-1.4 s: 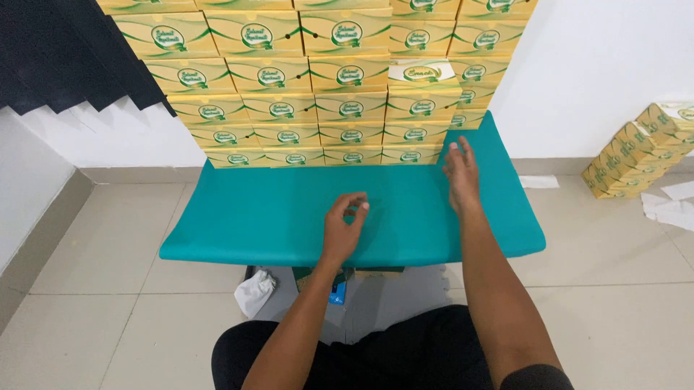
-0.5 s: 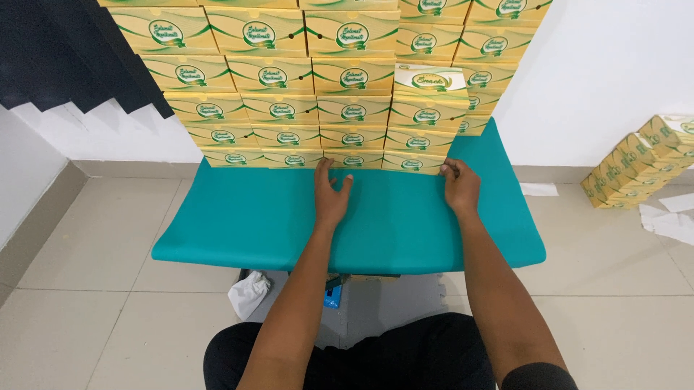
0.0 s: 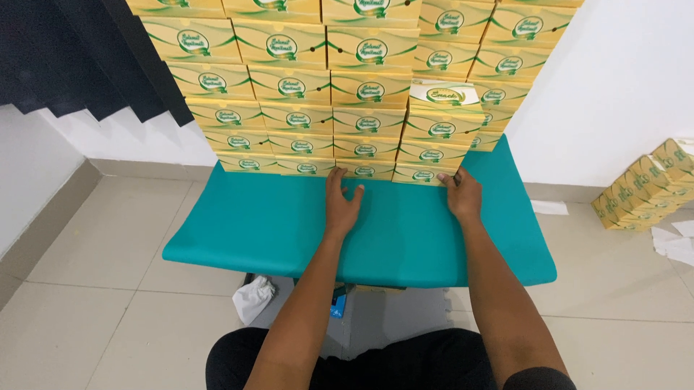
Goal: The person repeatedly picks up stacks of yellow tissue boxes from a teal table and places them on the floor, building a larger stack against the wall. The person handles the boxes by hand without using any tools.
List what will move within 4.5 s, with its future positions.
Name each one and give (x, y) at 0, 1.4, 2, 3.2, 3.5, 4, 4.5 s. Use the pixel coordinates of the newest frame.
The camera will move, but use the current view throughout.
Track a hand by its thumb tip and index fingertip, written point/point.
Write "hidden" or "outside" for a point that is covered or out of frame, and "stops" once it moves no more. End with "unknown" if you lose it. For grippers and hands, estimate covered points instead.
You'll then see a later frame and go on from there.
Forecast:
stack of yellow boxes: (437, 134) (387, 202) stops
pair of yellow boxes: hidden outside outside (402, 123) (400, 122) stops
left hand: (362, 186)/(347, 170) (314, 179)/(316, 170) (349, 3)/outside (355, 183)/(337, 148) (340, 191)/(324, 173) (372, 211)/(340, 181) (365, 209)/(343, 180)
right hand: (438, 171)/(447, 168) (435, 237)/(437, 215) outside (445, 175)/(466, 135) (443, 193)/(458, 163) (391, 209)/(411, 184) (430, 205)/(421, 196)

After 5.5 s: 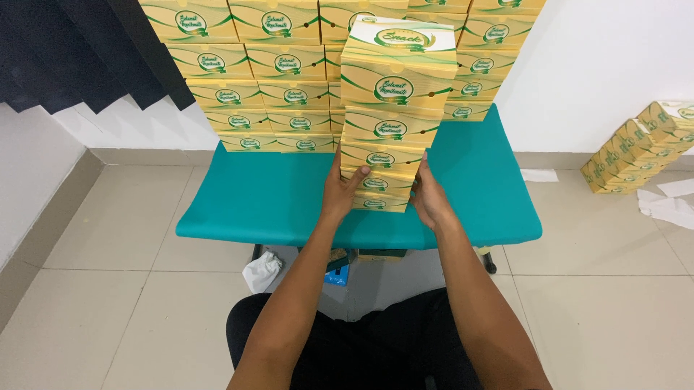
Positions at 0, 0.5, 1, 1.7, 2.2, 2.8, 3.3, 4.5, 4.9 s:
stack of yellow boxes: (381, 166) (382, 164) (382, 164) (382, 164) (390, 172) (446, 205) (492, 201) (656, 225) (608, 215)
pair of yellow boxes: (396, 79) (395, 81) (394, 81) (396, 78) (405, 83) (470, 109) (530, 123) (692, 175) (632, 177)
left hand: (374, 162)/(344, 138) (368, 122)/(331, 71) (368, 110)/(335, 72) (316, 139)/(321, 141) (352, 141)/(347, 147) (394, 163)/(400, 141) (446, 166)/(452, 137) (636, 194)/(607, 193) (589, 194)/(580, 192)
right hand: (422, 148)/(409, 151) (437, 119)/(458, 78) (429, 122)/(448, 90) (443, 154)/(437, 151) (429, 151)/(406, 146) (503, 173)/(469, 164) (559, 187)/(521, 177) (688, 222)/(647, 209) (633, 211)/(608, 203)

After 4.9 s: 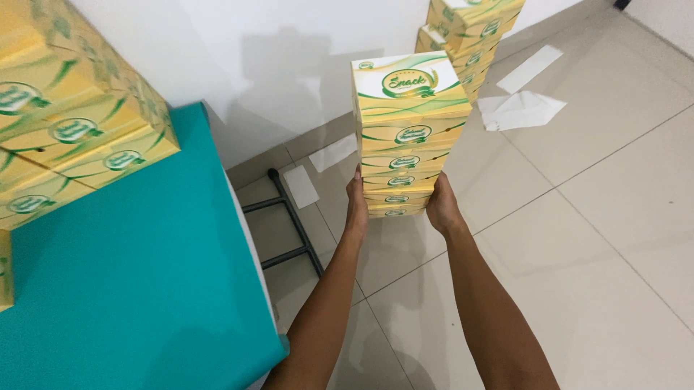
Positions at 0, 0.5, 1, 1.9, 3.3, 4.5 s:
stack of yellow boxes: (401, 182) (401, 185) (401, 182) (399, 115) (410, 107) (412, 114)
pair of yellow boxes: (411, 114) (406, 128) (408, 134) (407, 62) (418, 55) (411, 60)
left hand: (363, 169)/(371, 154) (366, 171)/(369, 161) (360, 193)/(361, 195) (410, 281)/(396, 252) (415, 279)/(401, 251) (137, 329)/(108, 278)
right hand: (429, 161)/(410, 153) (429, 163)/(416, 155) (435, 197)/(426, 209) (436, 129)/(428, 140) (395, 145)/(411, 141) (187, 282)/(201, 221)

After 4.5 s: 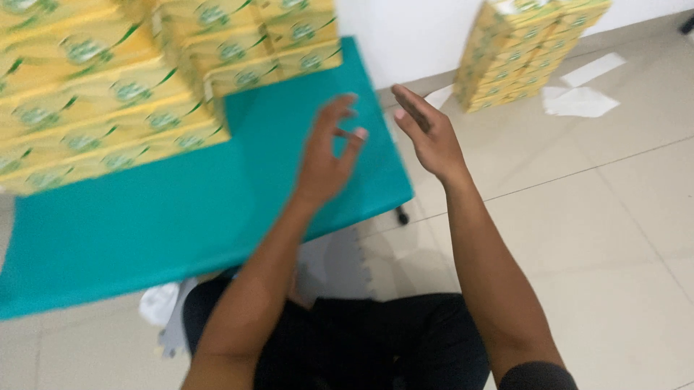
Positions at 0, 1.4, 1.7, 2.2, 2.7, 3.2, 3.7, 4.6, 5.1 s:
stack of yellow boxes: (152, 81) (152, 81) (152, 81) (152, 81) (160, 99) (165, 103) (192, 112) (499, 65) (544, 106)
left hand: (361, 131)/(355, 97) (217, 183)/(218, 188) (213, 181)/(209, 179) (173, 152)/(150, 136) (180, 154)/(145, 143) (174, 155)/(154, 146) (106, 138)/(156, 122) (415, 97)/(420, 92) (474, 133)/(469, 124)
right hand: (394, 110)/(394, 85) (301, 174)/(307, 144) (275, 156)/(282, 129) (237, 145)/(253, 112) (198, 126)/(221, 107) (209, 127)/(229, 112) (230, 130)/(247, 131) (536, 107)/(505, 101) (559, 152)/(546, 138)

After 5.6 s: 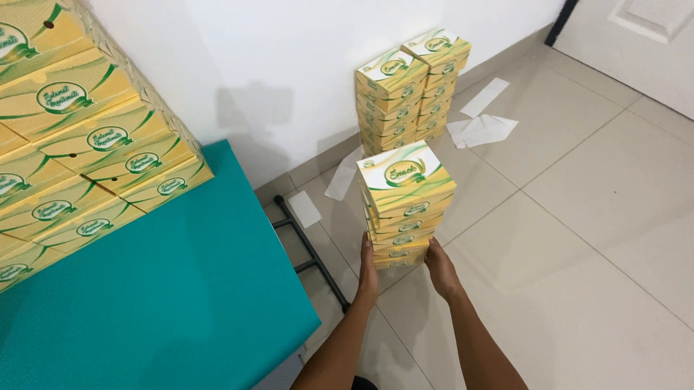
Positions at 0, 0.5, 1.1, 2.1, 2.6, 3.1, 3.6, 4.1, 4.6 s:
stack of yellow boxes: (404, 208) (400, 202) (391, 192) (357, 133) stops
left hand: (365, 240)/(364, 232) (367, 237)/(359, 233) (416, 306)/(399, 284) (439, 349)/(402, 310) unknown
right hand: (427, 234)/(419, 224) (422, 230)/(414, 218) (413, 226)/(409, 227) (373, 173)/(374, 174) (372, 171)/(372, 169) (362, 150)/(376, 151) (408, 234)/(416, 214) (245, 280)/(244, 247) outside/(7, 319)

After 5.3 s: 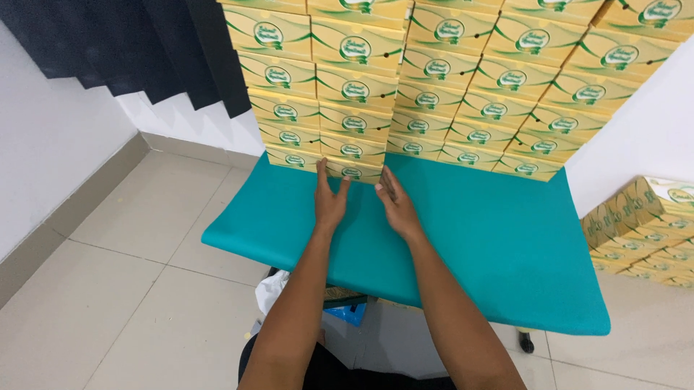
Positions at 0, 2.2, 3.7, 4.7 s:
stack of yellow boxes: (354, 106) (434, 167) (431, 161) outside
pair of yellow boxes: (360, 9) (411, 45) (305, 188) (305, 188)
left hand: (347, 176)/(325, 158) (247, 6)/outside (361, 167)/(358, 172) (619, 224)/(588, 214)

